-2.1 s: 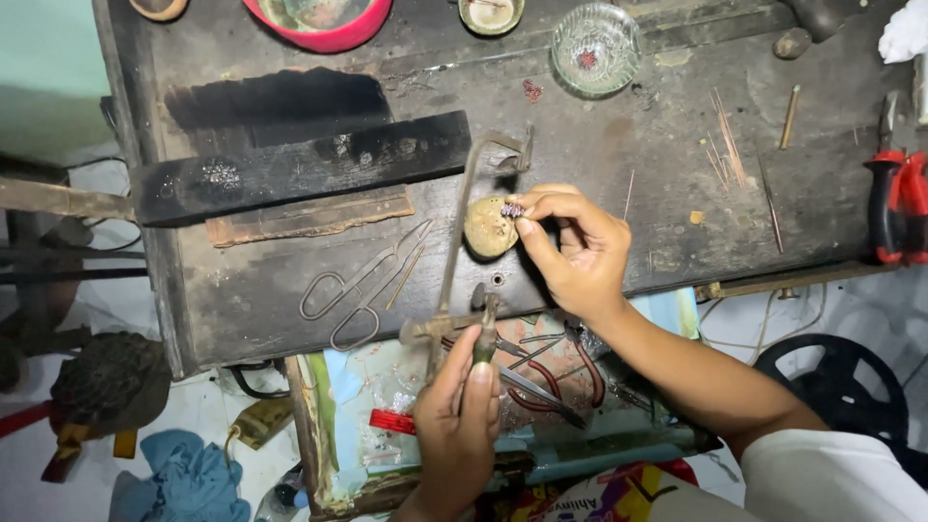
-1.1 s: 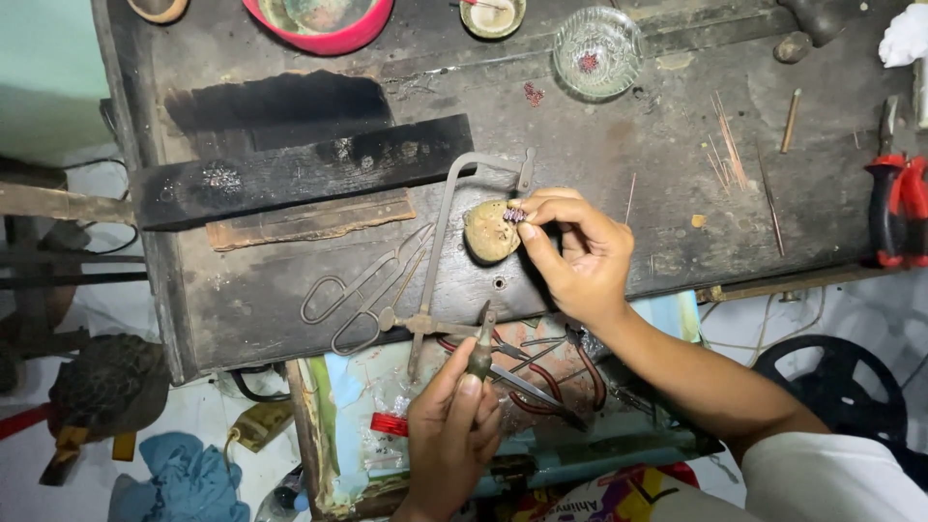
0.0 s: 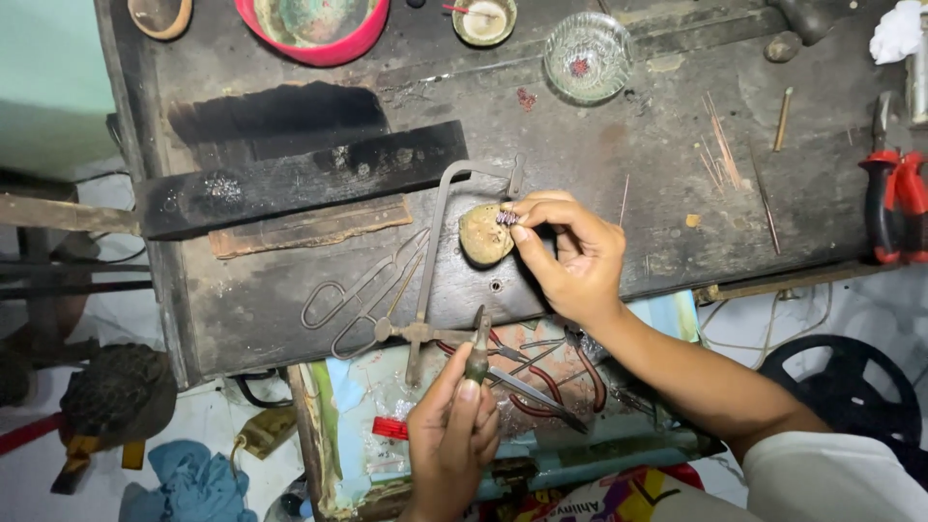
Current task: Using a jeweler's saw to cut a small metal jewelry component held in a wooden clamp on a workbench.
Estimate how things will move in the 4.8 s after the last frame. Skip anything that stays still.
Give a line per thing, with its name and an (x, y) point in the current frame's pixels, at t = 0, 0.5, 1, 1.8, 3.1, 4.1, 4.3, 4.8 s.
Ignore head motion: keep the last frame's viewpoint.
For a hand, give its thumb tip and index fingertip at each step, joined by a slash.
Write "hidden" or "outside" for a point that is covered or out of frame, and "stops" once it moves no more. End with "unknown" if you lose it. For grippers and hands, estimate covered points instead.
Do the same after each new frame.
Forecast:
jeweler's saw with green handle: (450, 294) (391, 280) (419, 245) stops
small copper filigree jewelry piece: (506, 218) (513, 217) (589, 294) (597, 314) (584, 308) (575, 298) (572, 294) (551, 252)
left hand: (471, 386)/(464, 333) (428, 389)/(417, 332) (449, 330)/(439, 286) stops
right hand: (518, 225)/(524, 226) (521, 224)/(531, 224) (587, 312)/(622, 300) (581, 333)/(642, 319) (565, 324)/(635, 299) (558, 311)/(621, 292) (555, 308)/(614, 286) (539, 264)/(567, 241)

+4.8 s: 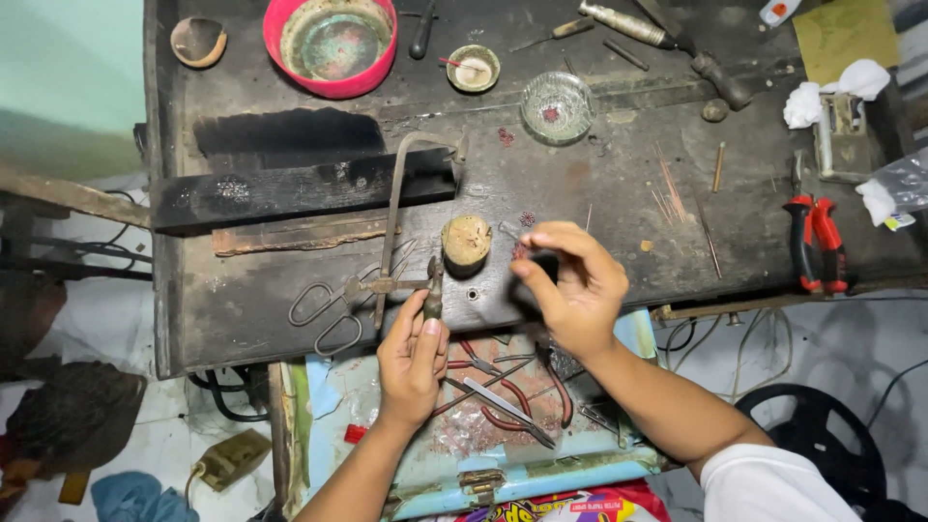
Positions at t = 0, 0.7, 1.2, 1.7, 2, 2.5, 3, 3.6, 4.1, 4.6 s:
jeweler's saw with green handle: (410, 251) (436, 252) (440, 256) (439, 256) (437, 256) (438, 258) (436, 259) (434, 279) (431, 286) (401, 277)
small copper filigree jewelry piece: (521, 251) (481, 225) (478, 225) (477, 223) (477, 224) (479, 223) (478, 223) (478, 223) (480, 221) (526, 203)
left hand: (429, 326)/(428, 293) (453, 341)/(451, 296) (455, 345)/(451, 298) (453, 346)/(451, 303) (452, 345)/(448, 302) (455, 348)/(451, 304) (455, 346)/(453, 305) (450, 366)/(448, 323) (448, 375)/(445, 330) (429, 364)/(417, 318)
right hand: (510, 261)/(534, 242) (494, 225)/(490, 217) (487, 230)/(486, 222) (485, 227)/(488, 226) (485, 229)/(488, 227) (486, 228)/(489, 226) (487, 228)/(492, 229) (489, 228)/(494, 229) (489, 228)/(494, 227) (531, 214)/(547, 210)

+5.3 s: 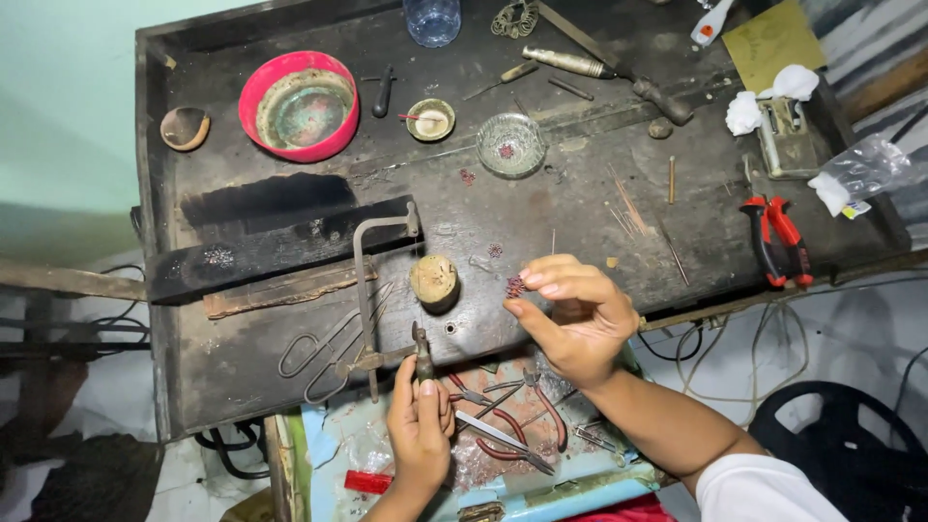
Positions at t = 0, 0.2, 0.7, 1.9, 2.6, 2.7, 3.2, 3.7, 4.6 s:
jeweler's saw with green handle: (392, 322) (392, 326) (401, 321) (399, 321) (388, 321) (364, 314) (367, 291) (359, 288) (352, 294)
small copper filigree jewelry piece: (515, 287) (513, 280) (505, 279) (499, 271) (492, 275) (493, 275) (482, 280) (485, 298) (476, 323)
left hand: (431, 388)/(419, 353) (433, 384)/(424, 351) (437, 380)/(430, 352) (437, 382)/(431, 353) (428, 386)/(422, 355) (423, 380)/(406, 344) (380, 357)/(368, 332) (360, 350)/(358, 335) (449, 369)/(447, 351)
right hand: (512, 304)/(548, 295) (507, 294)/(543, 292) (501, 294)/(530, 291) (499, 280)/(501, 264) (492, 284)/(493, 272) (490, 285)/(495, 270) (482, 294)/(488, 272) (484, 311)/(502, 274) (472, 333)/(482, 315)

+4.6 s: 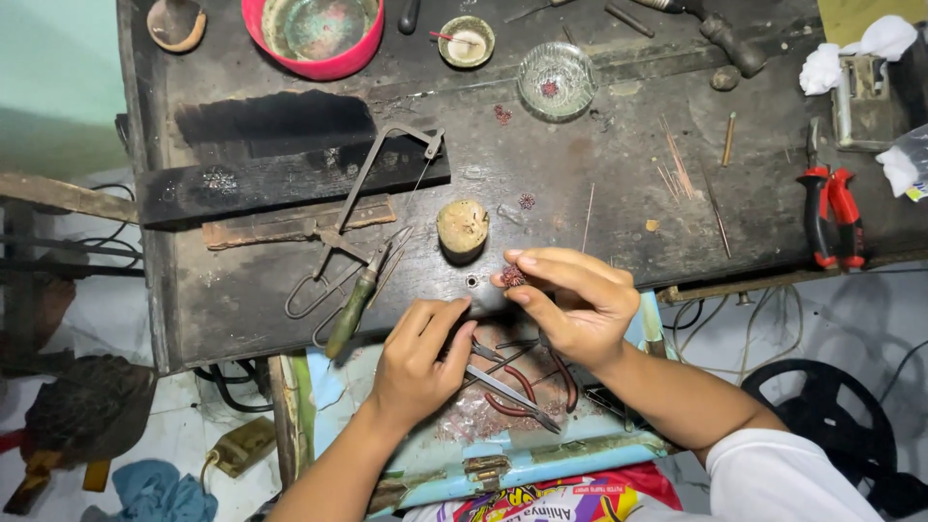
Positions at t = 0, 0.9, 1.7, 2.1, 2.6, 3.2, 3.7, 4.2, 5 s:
small copper filigree jewelry piece: (512, 277) (508, 274) (506, 267) (505, 267) (506, 270) (484, 309) hidden hidden hidden
right hand: (507, 288)/(519, 268) (517, 288)/(529, 259) (514, 278)/(531, 237) (515, 279)/(529, 237) (517, 274)/(535, 230) (513, 276)/(530, 230) (561, 206)/(580, 193) (589, 334)/(584, 326) (596, 313)/(588, 285)

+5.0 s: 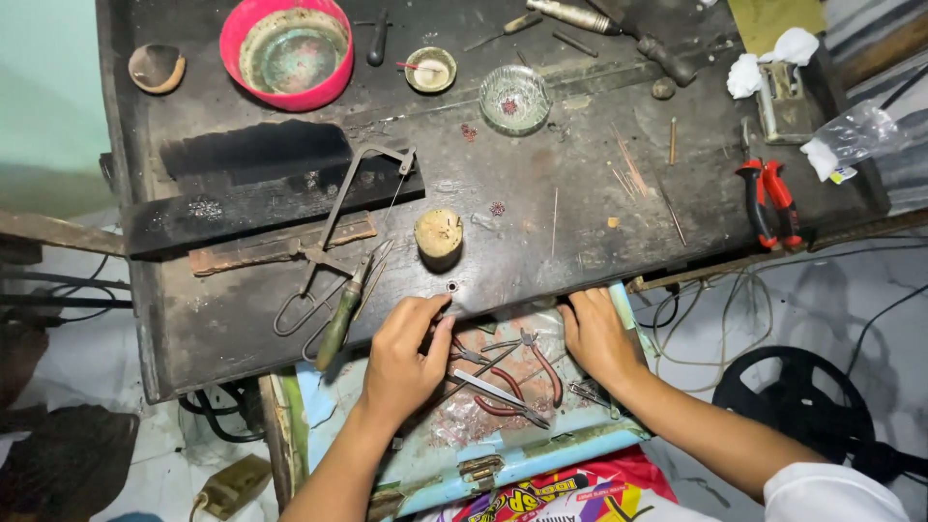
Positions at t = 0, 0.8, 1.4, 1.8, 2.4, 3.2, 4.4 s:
small copper filigree jewelry piece: hidden hidden (516, 233) (533, 208) (480, 172) (451, 217) (447, 217)
left hand: (452, 318)/(454, 299) (453, 320)/(454, 298) (446, 321)/(447, 299) (452, 317)/(453, 297) (444, 318)/(446, 298) (442, 317)/(444, 299) (355, 296)/(348, 288)
right hand: (572, 313)/(561, 287) (562, 324)/(557, 314) (514, 242)/(505, 221) (508, 221)/(511, 194) (484, 184)/(479, 160) (462, 213)/(452, 208) (448, 222)/(451, 214)

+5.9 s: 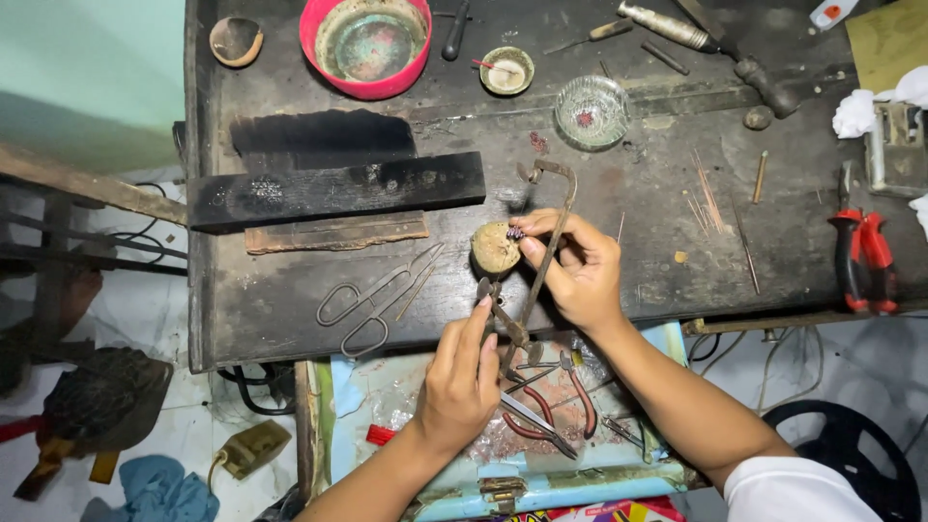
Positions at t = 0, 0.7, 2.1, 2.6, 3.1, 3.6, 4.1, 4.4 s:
jeweler's saw with green handle: (519, 287) (522, 286) (519, 286) (541, 263) stops
left hand: (491, 341)/(488, 304) (488, 342)/(487, 303) (492, 347)/(489, 306) (504, 333)/(503, 287) stops

